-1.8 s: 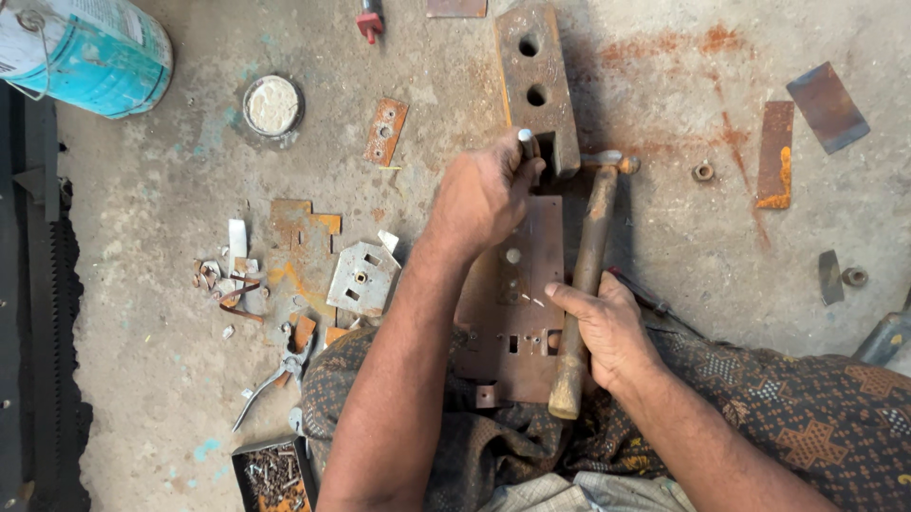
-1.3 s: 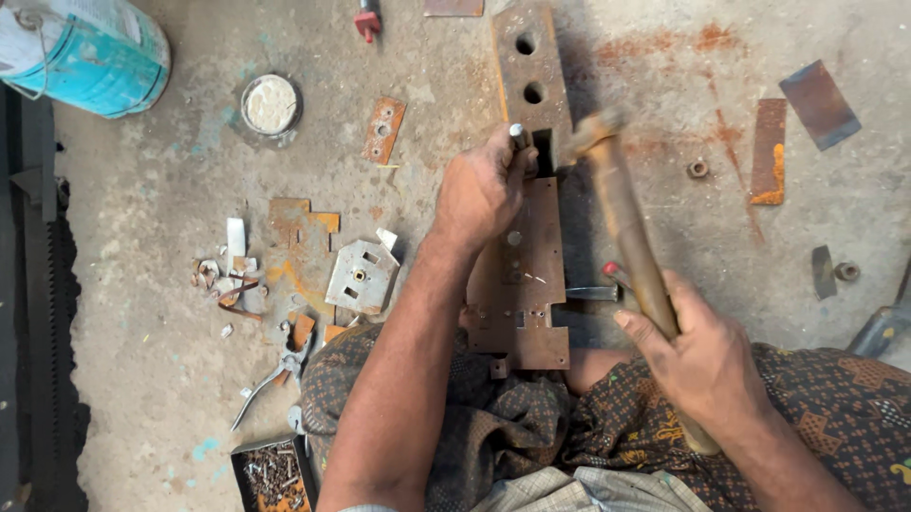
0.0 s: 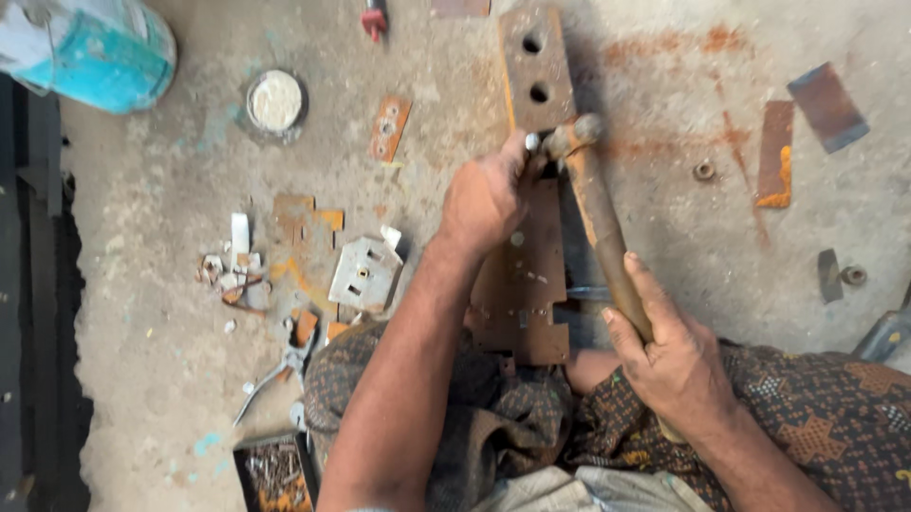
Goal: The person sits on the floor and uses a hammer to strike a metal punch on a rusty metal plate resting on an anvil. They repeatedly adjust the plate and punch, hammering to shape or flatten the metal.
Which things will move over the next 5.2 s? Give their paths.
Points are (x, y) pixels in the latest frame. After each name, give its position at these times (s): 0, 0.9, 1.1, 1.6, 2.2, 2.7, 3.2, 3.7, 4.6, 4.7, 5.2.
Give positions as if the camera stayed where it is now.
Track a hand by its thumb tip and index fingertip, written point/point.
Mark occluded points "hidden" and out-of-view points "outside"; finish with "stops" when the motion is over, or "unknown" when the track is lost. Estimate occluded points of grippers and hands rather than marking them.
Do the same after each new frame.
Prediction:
wooden-handled ball-peen hammer: (609, 260) (615, 252) (660, 222) (669, 206) (686, 173) (668, 198) (683, 210) stops
large rusty metal plate with holes: (522, 273) (522, 264) (523, 262) (526, 263) (522, 262) (474, 216) (393, 427) (409, 461) (373, 433) stops
slim steel punch: (531, 149) (446, 187) stops
steel T-handle tap wrench: hidden hidden hidden hidden hidden hidden hidden hidden (413, 488) (413, 488) (391, 508)
left hand: (526, 168)/(526, 146) (508, 179)/(487, 200) (517, 185)/(506, 199) (515, 186)/(500, 202) (509, 182)/(501, 189) (373, 150)/(379, 121) (279, 346)/(304, 305) (348, 368)/(356, 347) (259, 435)/(265, 439) (339, 440)/(336, 448) (395, 498)/(391, 504)
right hand: (606, 314)/(630, 250) (617, 312)/(640, 248) (659, 287)/(679, 214) (673, 258)/(694, 217) (694, 229)/(714, 198) (659, 260)/(675, 229) (599, 350)/(604, 313) (621, 341)/(628, 308) (651, 289)/(658, 261) (655, 290)/(663, 262) (647, 323)/(652, 293)

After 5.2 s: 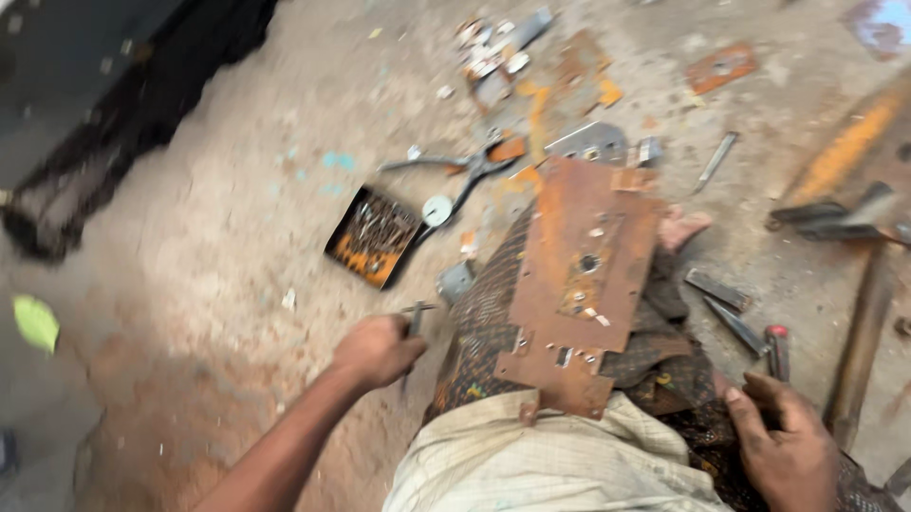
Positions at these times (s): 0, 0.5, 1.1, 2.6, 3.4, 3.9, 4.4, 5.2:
large rusty metal plate with holes: (584, 284) (584, 284) (588, 306) hidden hidden hidden (608, 399) (598, 383)
steel T-handle tap wrench: (410, 346) (668, 450) (795, 367) (803, 464) (815, 461) (795, 459) (813, 467) (813, 437)
left hand: (423, 341)/(406, 343) (665, 464)/(658, 421) (655, 238)/(660, 199) (790, 414)/(796, 375) (749, 358)/(755, 329) (783, 389)/(778, 362) (762, 370)/(752, 335) (715, 327)/(735, 303)
right hand: (736, 396)/(753, 380) (686, 468)/(706, 430) (840, 457)/(866, 413) outside/(835, 469) outside/(855, 496) outside/(803, 467) outside outside

